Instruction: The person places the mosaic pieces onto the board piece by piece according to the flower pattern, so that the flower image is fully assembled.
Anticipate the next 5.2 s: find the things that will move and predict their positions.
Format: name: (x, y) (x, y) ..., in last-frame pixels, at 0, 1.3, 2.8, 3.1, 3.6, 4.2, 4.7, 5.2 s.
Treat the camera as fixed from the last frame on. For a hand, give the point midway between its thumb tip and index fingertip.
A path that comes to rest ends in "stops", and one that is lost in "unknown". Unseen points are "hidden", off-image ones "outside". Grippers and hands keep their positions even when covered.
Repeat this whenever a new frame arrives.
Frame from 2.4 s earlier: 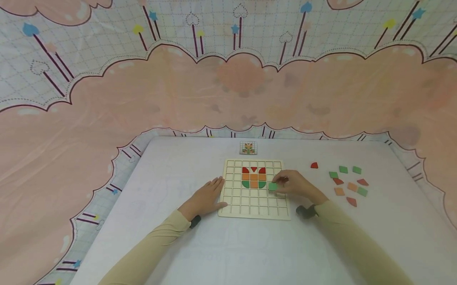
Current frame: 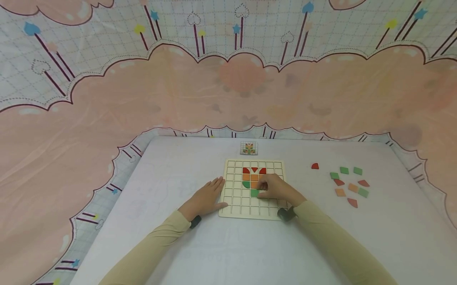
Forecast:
red quarter-circle mosaic tile: (315, 166) (315, 166) (310, 168) (310, 168) (300, 174) (274, 186) (264, 192) (263, 193)
right hand: (252, 194) (309, 165) (308, 169) (307, 170) (296, 175) (271, 186) (260, 192) (260, 194)

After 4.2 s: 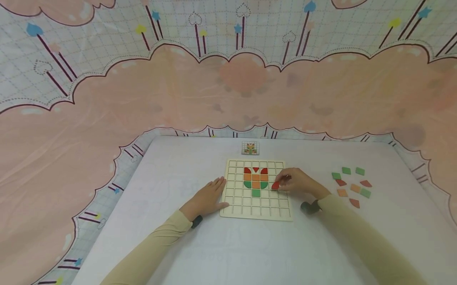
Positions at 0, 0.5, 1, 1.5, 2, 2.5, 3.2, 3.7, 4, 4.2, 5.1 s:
red quarter-circle mosaic tile: (275, 186) (266, 192) stops
red quarter-circle mosaic tile: (341, 183) (341, 183) (341, 183) (341, 183) (341, 183) (341, 183) (341, 183) (341, 183) (341, 183) (341, 182) (323, 180)
right hand: (272, 186) (262, 192) (261, 194) (261, 195) (262, 194) (264, 193) (303, 178) (333, 180) (337, 182) (338, 185) (318, 183)

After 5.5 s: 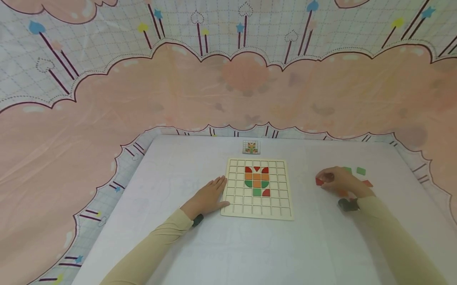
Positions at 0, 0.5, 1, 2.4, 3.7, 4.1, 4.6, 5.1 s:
red quarter-circle mosaic tile: (320, 181) (318, 184) (317, 184) (276, 181) (250, 189) stops
right hand: (314, 183) (313, 185) (312, 185) (271, 183) (244, 190) (242, 191) stops

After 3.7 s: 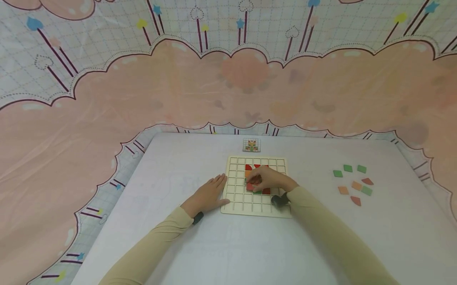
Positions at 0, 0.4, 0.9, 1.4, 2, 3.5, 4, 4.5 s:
right hand: (244, 188) (242, 189) (241, 190) (242, 191) (248, 186) (328, 172) (335, 170) (334, 174)

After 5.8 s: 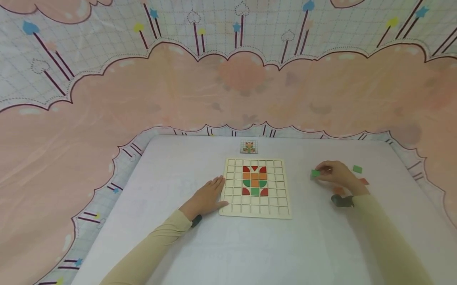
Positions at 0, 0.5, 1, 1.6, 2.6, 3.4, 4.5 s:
green square mosaic tile: (316, 173) (289, 182) (275, 188) (273, 191) stops
right hand: (312, 176) (286, 184) (271, 189) (270, 191) (276, 188) (332, 168) (338, 169)

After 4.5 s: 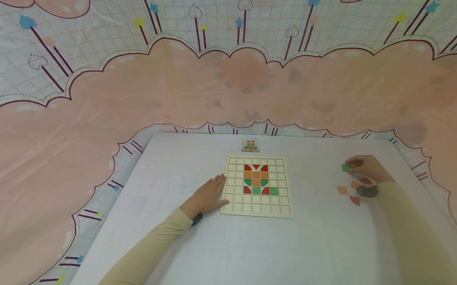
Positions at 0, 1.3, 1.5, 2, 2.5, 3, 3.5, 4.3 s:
green square mosaic tile: (346, 168) (333, 168) (333, 168) (324, 168) (305, 167) (279, 173) (255, 182) (239, 187)
right hand: (341, 168) (327, 170) (328, 170) (320, 170) (302, 169) (275, 174) (251, 183) (235, 189)

